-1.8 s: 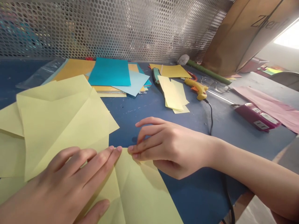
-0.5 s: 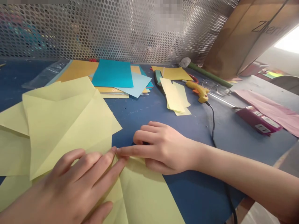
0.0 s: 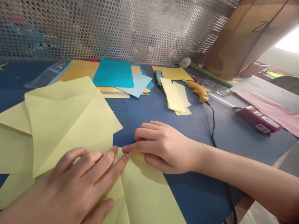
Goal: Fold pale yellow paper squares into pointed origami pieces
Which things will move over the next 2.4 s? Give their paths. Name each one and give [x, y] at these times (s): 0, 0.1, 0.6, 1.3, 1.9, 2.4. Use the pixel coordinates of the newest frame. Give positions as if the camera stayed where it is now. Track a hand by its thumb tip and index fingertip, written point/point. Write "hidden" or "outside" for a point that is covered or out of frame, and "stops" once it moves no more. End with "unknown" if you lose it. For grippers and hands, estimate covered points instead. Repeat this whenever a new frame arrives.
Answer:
right hand: [139, 151]/[124, 152] [143, 147]/[129, 153] [152, 140]/[162, 156] [146, 163]/[132, 174] [134, 177]/[129, 169] [147, 176]/[139, 188]

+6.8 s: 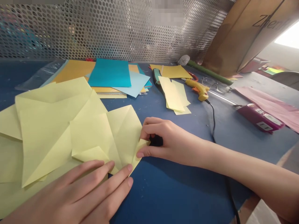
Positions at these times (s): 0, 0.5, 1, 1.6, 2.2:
right hand: [136, 155]/[149, 148] [135, 150]/[146, 150] [136, 147]/[147, 148] [137, 147]/[150, 146] [136, 154]/[144, 146]

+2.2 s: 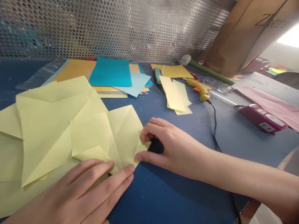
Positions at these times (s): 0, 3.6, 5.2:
pale yellow origami paper with folded corners: [109, 141] [118, 148] [118, 149]
right hand: [136, 154]/[145, 146] [131, 194]/[147, 193] [137, 176]/[147, 177]

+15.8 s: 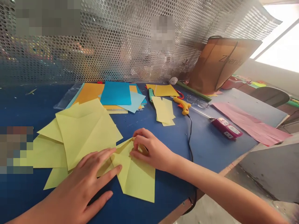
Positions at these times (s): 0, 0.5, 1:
pale yellow origami paper with folded corners: [134, 169] [131, 168] [118, 162]
left hand: [105, 184]/[121, 165] [103, 191]/[120, 173] [96, 179]/[103, 173]
right hand: [129, 153]/[136, 151] [126, 160]/[125, 150] [125, 142]/[122, 141]

